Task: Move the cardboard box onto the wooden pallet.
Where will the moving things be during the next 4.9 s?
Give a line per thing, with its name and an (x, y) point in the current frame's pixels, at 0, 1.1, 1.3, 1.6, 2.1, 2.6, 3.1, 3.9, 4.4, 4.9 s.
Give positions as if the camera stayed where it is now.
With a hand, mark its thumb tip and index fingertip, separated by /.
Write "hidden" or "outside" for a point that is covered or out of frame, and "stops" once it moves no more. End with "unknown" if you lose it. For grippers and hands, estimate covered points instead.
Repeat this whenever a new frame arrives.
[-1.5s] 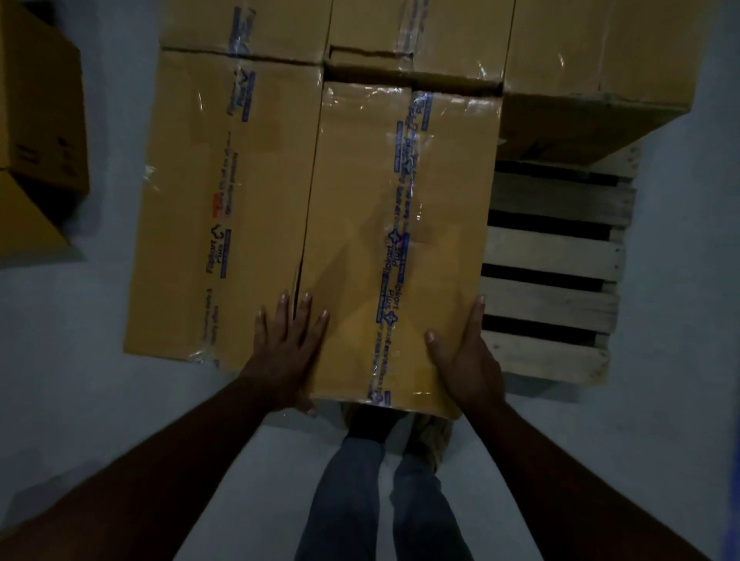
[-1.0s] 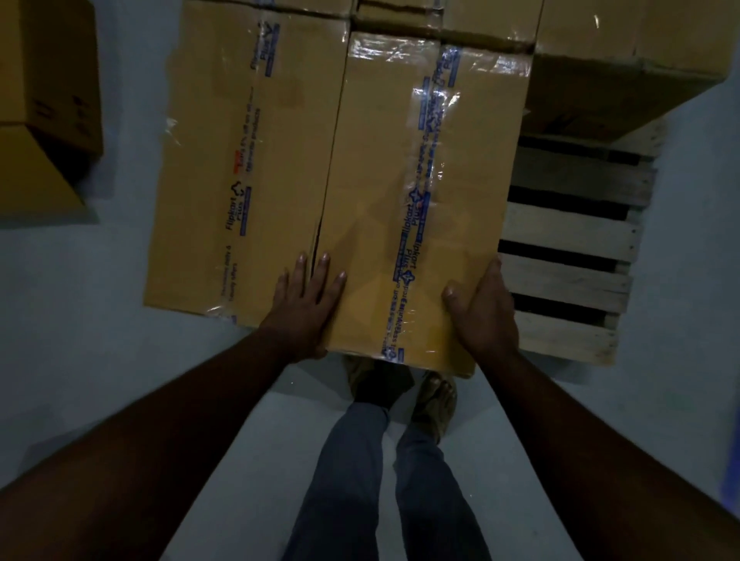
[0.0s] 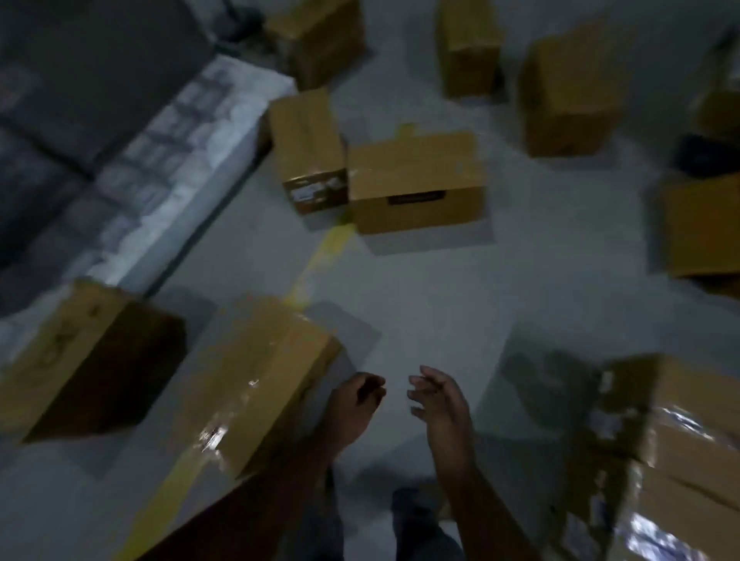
cardboard box with clear tape and red mark: (254, 382) (273, 369) (264, 372) (289, 373) outside outside outside outside outside outside
left hand: (382, 393)/(388, 390) (228, 386)/(206, 379) (224, 377)/(202, 370) (231, 396)/(210, 383) outside/(353, 523) outside outside outside outside outside
right hand: (419, 384)/(418, 372) (273, 412)/(282, 410) (273, 405)/(280, 393) (293, 430)/(322, 412) outside outside outside outside outside outside

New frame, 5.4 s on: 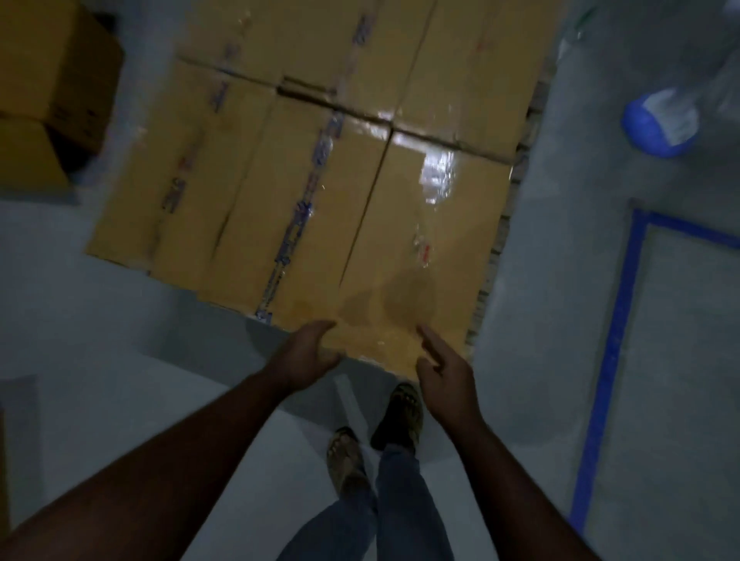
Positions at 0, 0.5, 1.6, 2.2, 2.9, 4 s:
left hand: (343, 355)/(332, 322) outside outside outside outside outside
right hand: (420, 356)/(421, 322) outside outside outside outside outside

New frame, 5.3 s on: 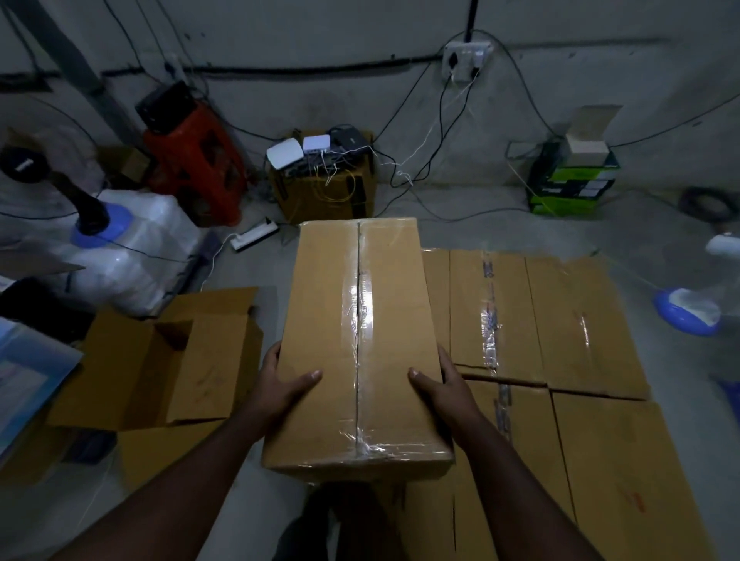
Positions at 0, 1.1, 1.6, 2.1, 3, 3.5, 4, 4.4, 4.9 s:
cardboard box with dark seam and black side label: (358, 341) hidden hidden (412, 284) stops

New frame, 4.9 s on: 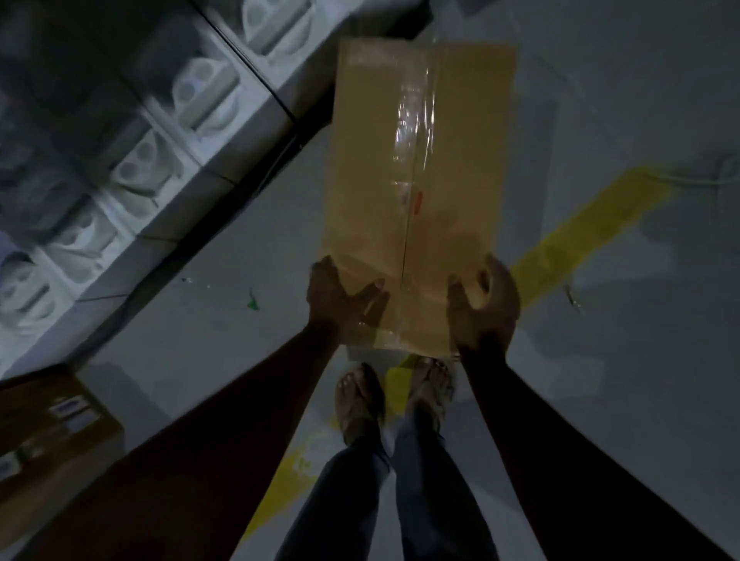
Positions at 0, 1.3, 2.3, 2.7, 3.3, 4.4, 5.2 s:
taped cardboard box with white shipping labels: (416, 197) hidden hidden hidden hidden outside outside

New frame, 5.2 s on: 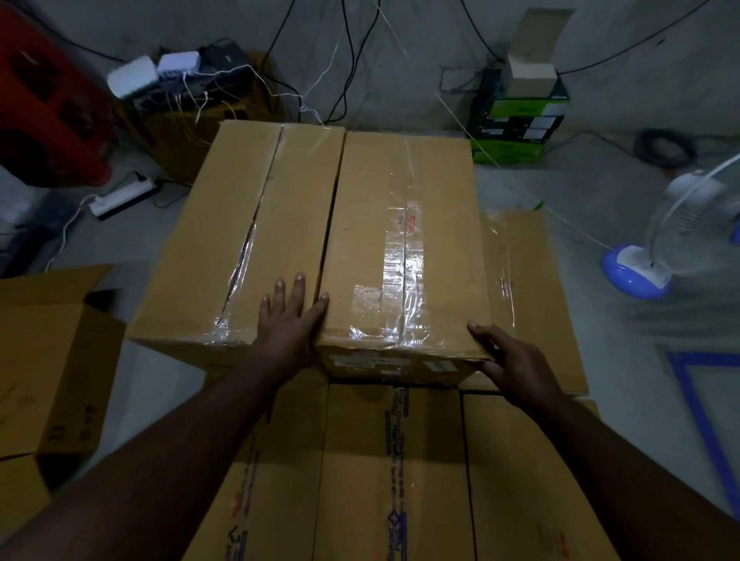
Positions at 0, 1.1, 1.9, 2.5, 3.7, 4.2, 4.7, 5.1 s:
taped cardboard box with white shipping labels: (405, 245) (404, 250) (396, 266) stops
left hand: (318, 361)/(324, 289) (324, 358)/(310, 309) unknown
right hand: (476, 368)/(469, 325) (469, 361)/(500, 329) unknown

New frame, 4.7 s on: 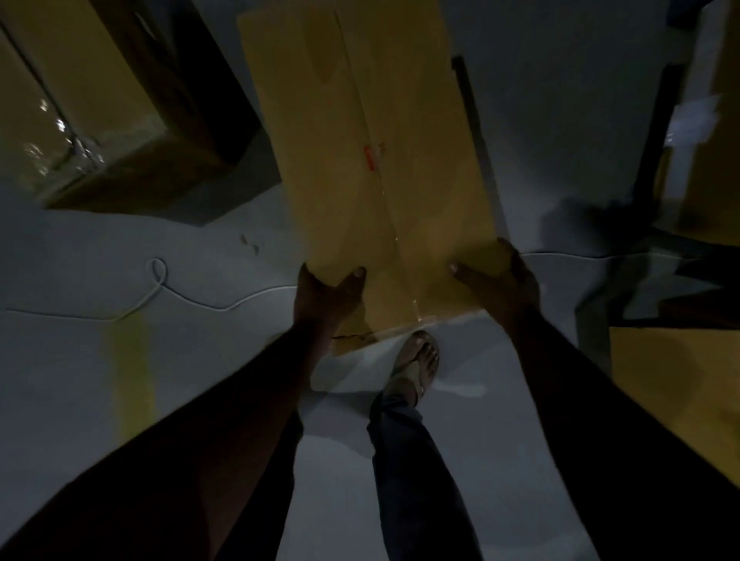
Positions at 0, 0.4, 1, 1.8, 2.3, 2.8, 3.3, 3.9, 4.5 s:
taped cardboard box with frayed edge: (376, 168) (375, 277) outside outside outside outside outside outside outside
left hand: (364, 263)/(324, 252) (219, 459)/(209, 354) unknown
right hand: (446, 267)/(485, 240) (498, 524)/(546, 431) unknown

